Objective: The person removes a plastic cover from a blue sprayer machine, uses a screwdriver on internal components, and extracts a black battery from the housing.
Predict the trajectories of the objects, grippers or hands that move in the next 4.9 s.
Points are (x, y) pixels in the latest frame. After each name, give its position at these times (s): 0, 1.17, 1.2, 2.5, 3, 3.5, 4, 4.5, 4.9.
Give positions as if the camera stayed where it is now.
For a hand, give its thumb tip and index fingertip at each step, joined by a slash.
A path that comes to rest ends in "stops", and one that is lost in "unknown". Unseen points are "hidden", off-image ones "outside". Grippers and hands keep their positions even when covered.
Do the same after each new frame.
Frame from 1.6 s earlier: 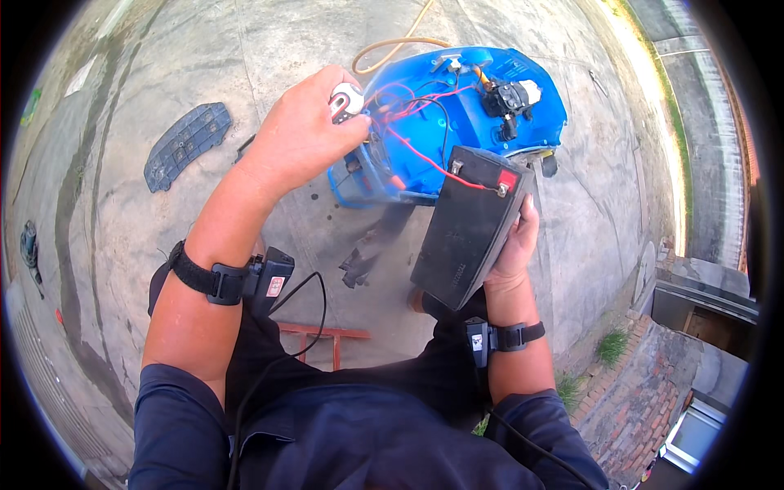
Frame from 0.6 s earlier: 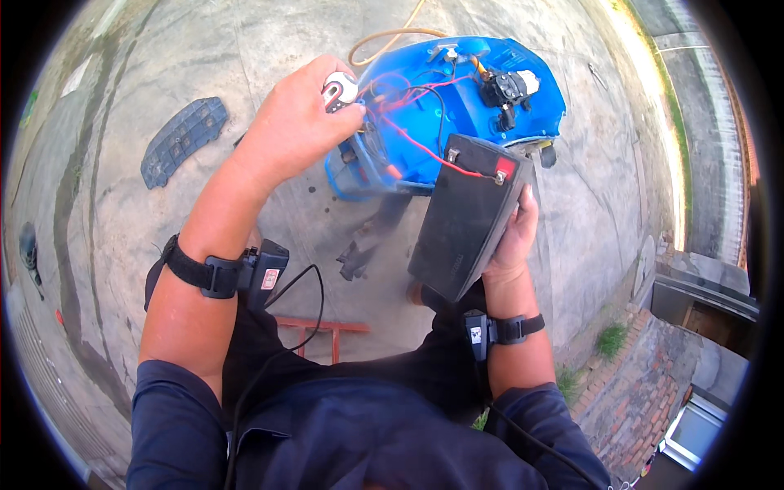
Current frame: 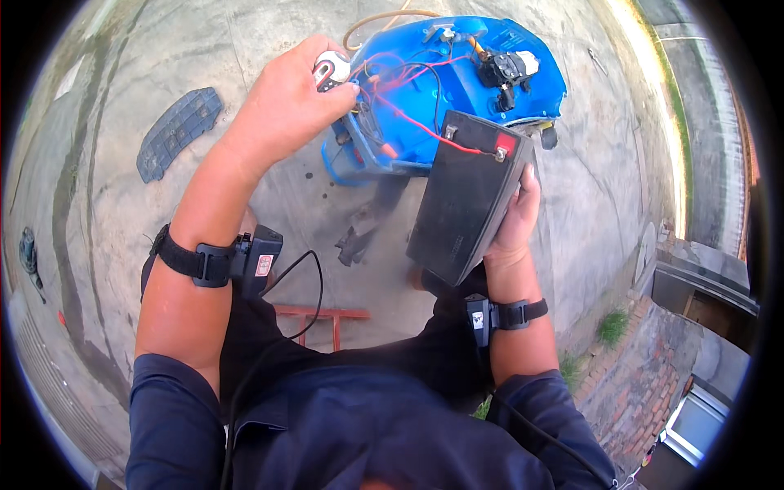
black battery: hidden (469, 195) (469, 194) hidden hidden (465, 198) (457, 198) stops
white-handled screwdriver: (328, 72) (330, 70) (329, 70) (327, 72) (326, 72) (325, 73) (315, 74) (308, 73) (302, 68)
left hand: (352, 91)/(342, 70) (352, 88)/(343, 66) (352, 88)/(342, 67) (351, 91)/(340, 70) (349, 89)/(337, 73) (348, 91)/(338, 71) (341, 89)/(333, 72) (338, 85)/(330, 68) (338, 74)/(326, 67)

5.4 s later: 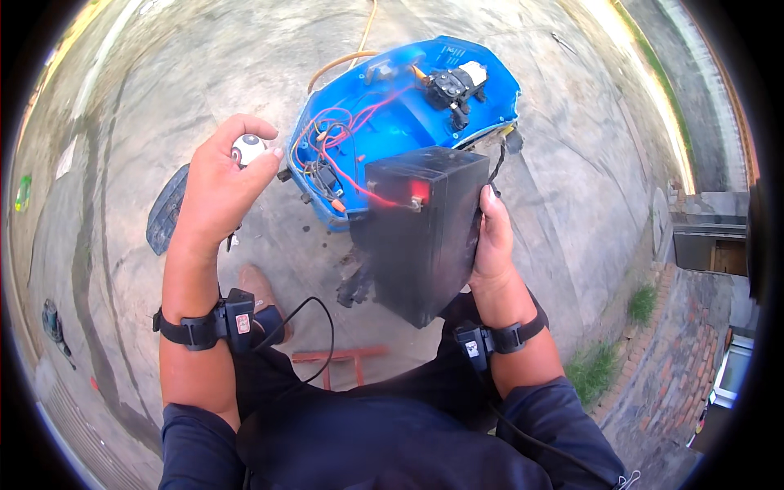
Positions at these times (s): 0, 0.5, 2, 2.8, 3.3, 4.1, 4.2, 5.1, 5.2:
black battery: (425, 233) (452, 219) (416, 237) (410, 238) stops
white-handled screwdriver: (246, 152) (251, 151) (272, 153) stops
left hand: (275, 153)/(270, 141) (275, 157)/(273, 139) (294, 155)/(289, 124) (293, 155)/(292, 130) stops
right hand: (486, 184)/(436, 172) (511, 178)/(460, 162) (471, 197)/(420, 188) (467, 196)/(416, 187) stops

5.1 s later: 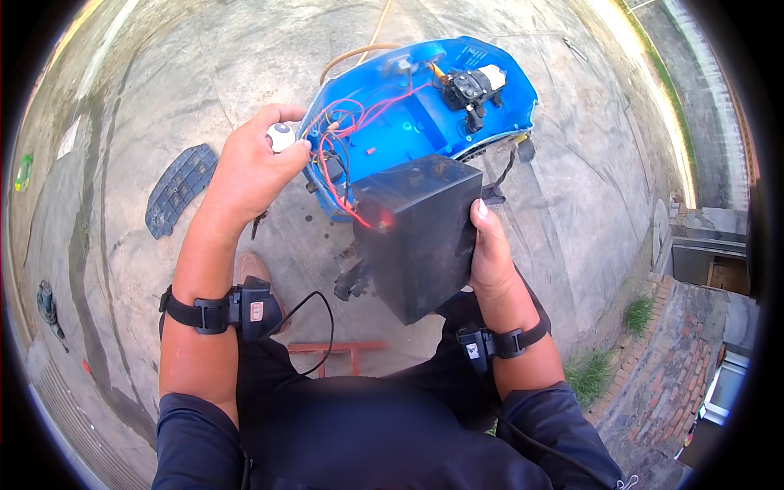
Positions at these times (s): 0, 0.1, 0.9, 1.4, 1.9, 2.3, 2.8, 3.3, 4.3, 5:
black battery: (416, 235) (417, 235) (416, 236) (417, 236) (416, 236) (416, 236) (416, 236) (412, 241) (426, 243) (508, 136)
white-handled screwdriver: (279, 140) (278, 139) (279, 139) (280, 139) (279, 138) (280, 139) (278, 138) (276, 133) (264, 128) (244, 131)
left hand: (304, 145)/(304, 119) (302, 145)/(303, 120) (302, 144)/(303, 120) (303, 145)/(304, 120) (302, 145)/(303, 121) (303, 145)/(303, 119) (302, 143)/(302, 118) (298, 137)/(300, 114) (303, 128)/(291, 111) (284, 139)/(277, 120)
right hand: (476, 198)/(424, 184) (476, 198)/(424, 184) (476, 199)/(424, 185) (475, 199)/(424, 184) (476, 199)/(423, 185) (475, 200)/(424, 184) (474, 201)/(423, 184) (469, 202)/(422, 190) (489, 208)/(438, 190) (600, 122)/(544, 84)

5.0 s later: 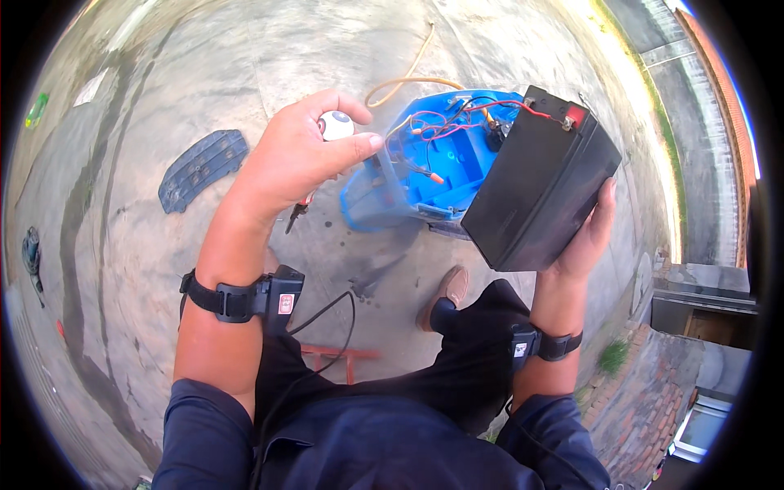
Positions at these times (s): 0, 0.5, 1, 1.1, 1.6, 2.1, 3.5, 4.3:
black battery: (541, 184) (585, 176) (576, 181) (567, 175) (508, 135) (462, 142) (527, 239) (468, 287)
white-handled screwdriver: (332, 129) (341, 145) (358, 152) (360, 152) (363, 155) (363, 156) (363, 155) (355, 154)
left hand: (371, 146)/(363, 128) (372, 160)/(363, 143) (385, 171)/(369, 142) (385, 170)/(368, 139) (383, 172)/(366, 142) (390, 172)/(368, 140) (387, 173)/(369, 141) (382, 173)/(368, 141)
right hand: (611, 184)/(575, 149) (643, 193)/(613, 151) (627, 185)/(602, 161) (619, 175)/(592, 152) (542, 115)/(516, 119) (483, 121)/(485, 122) (589, 233)/(553, 206) (521, 280)/(486, 251)

